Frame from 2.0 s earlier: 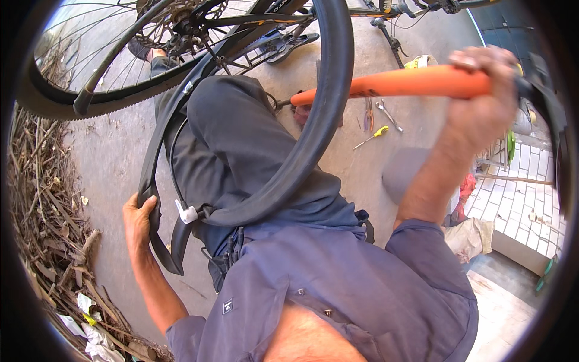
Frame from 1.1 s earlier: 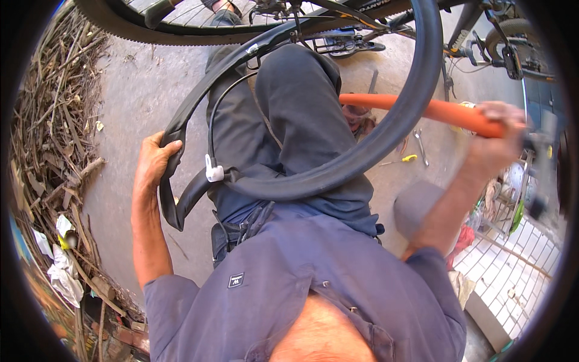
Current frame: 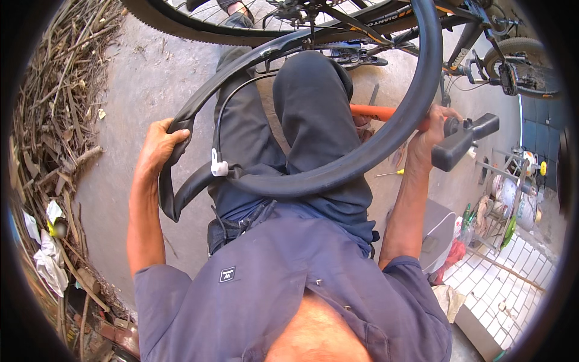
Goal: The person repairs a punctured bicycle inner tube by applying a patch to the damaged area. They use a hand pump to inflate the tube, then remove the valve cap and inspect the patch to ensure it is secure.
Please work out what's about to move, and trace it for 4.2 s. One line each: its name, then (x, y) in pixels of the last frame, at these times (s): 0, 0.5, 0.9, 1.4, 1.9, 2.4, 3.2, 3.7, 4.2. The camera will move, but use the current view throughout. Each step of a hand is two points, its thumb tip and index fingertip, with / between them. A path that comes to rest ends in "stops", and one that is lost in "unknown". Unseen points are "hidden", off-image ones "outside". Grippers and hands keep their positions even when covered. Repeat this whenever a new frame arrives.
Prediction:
orange hand pump: (398, 115) (469, 135) (393, 112) (468, 142) (396, 116) (432, 124) (476, 137) (401, 106) hidden
right hand: (436, 108)/(450, 110) (553, 144)/(550, 150) (433, 104)/(444, 107) (557, 172)/(555, 171) (444, 111)/(447, 114) unknown

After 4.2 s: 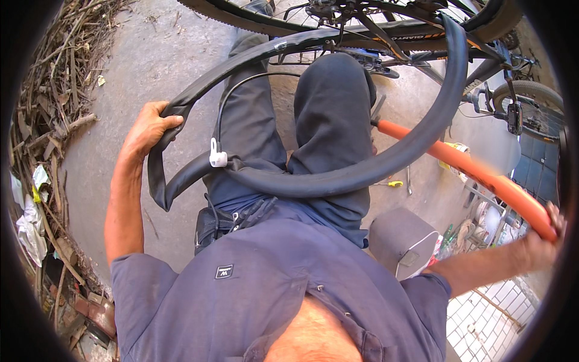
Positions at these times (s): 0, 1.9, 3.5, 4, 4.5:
orange hand pump: hidden (460, 145) hidden (420, 123) (465, 143)
left hand: (182, 119)/(181, 119) (182, 120)/(180, 123) (169, 136)/(172, 131) stops

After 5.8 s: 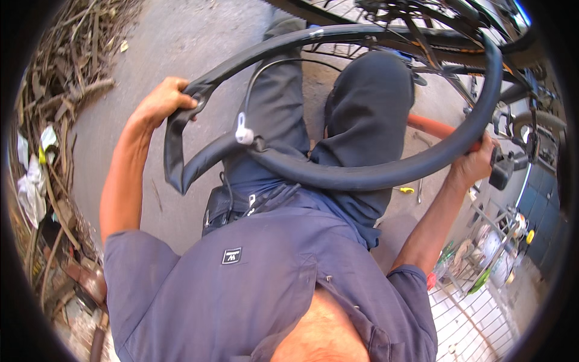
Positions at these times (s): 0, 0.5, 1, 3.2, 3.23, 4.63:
black rubber inner tube: (315, 176) (313, 176) (316, 173) (324, 142) stops
orange hand pump: (445, 132) (458, 147) (470, 162) hidden hidden hidden
left hand: (196, 104)/(199, 100) (197, 103)/(201, 99) (188, 56)/(192, 52) (204, 77)/(206, 79) (204, 78)/(206, 79) (213, 82)/(215, 81)

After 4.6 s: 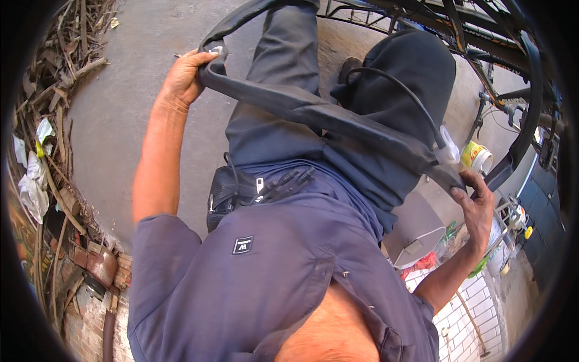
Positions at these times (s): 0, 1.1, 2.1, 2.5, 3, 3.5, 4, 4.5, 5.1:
black rubber inner tube: (339, 120) (322, 124) (327, 136) (329, 140) (314, 144) (313, 140) (319, 136) (352, 136) (364, 133)
left hand: (209, 53)/(211, 51) (205, 70)/(213, 69) (219, 101)/(219, 104) (219, 89)/(212, 87) (230, 54)/(215, 44) (223, 55)/(217, 50) (202, 59)/(193, 65) (221, 43)/(215, 35) (376, 120)/(411, 101)
right hand: (453, 190)/(459, 172) (435, 112)/(438, 118) (429, 98)/(432, 112) (422, 73)/(440, 64) (416, 72)/(439, 52) (424, 75)/(443, 60) (466, 124)/(477, 124) (451, 128)/(438, 120) (450, 137)/(438, 129)

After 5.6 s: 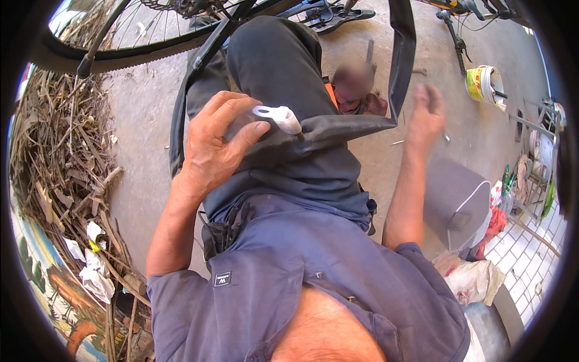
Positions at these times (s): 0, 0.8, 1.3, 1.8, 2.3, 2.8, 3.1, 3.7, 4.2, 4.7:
black rubber inner tube: (312, 134) (267, 151) (262, 166) (333, 128) (330, 127) (248, 155) (270, 151) (257, 155) (281, 143) (281, 143)
pump hose with white nozzle: (280, 118) (269, 127) (261, 139) (249, 154) (239, 147) (258, 141) (243, 133) (209, 100) (169, 79) (204, 52)
left hand: (263, 126)/(257, 107) (254, 121)/(249, 119) (251, 137)/(237, 126) (273, 178)/(234, 154) (269, 161)/(230, 158) (258, 168)/(229, 147) (257, 143)/(243, 126) (212, 88)/(231, 99) (162, 65)/(189, 44) (215, 49)/(211, 46)
right hand: (417, 85)/(418, 84) (276, 143)/(282, 129) (270, 147)/(279, 135) (265, 156)/(272, 147) (260, 148)/(271, 144) (257, 141)/(269, 136) (268, 149)/(264, 127) (283, 147)/(282, 125) (285, 127)/(290, 94) (372, 69)/(370, 63)

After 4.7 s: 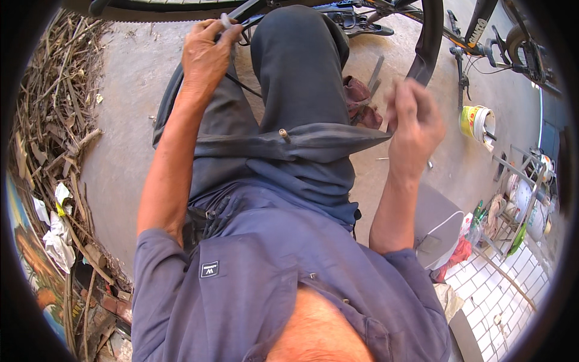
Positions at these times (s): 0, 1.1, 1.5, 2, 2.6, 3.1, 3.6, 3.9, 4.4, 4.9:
black rubber inner tube: (289, 145) (289, 145) (289, 145) (289, 145) (289, 140) (270, 104) (186, 75) (142, 42) outside outside
pump hose with white nozzle: (226, 24) (336, 10) (348, 41) (388, 152) hidden hidden hidden hidden hidden hidden
left hand: (237, 25)/(233, 21) outside (364, 13)/(385, 29) (230, 55)/(248, 55) (237, 166)/(230, 131) (216, 163)/(198, 139) (136, 154)/(118, 133) (103, 133)/(98, 116) (172, 72)/(151, 53) (182, 62)/(168, 36)
right hand: (397, 90)/(395, 83) (308, 68)/(324, 50) (327, 70)/(322, 79) (370, 182)/(364, 193) (353, 141)/(344, 146) (404, 86)/(375, 76) (389, 51)/(344, 25) (347, 39)/(302, 2) (329, 26)/outside (376, 27)/(339, 5)

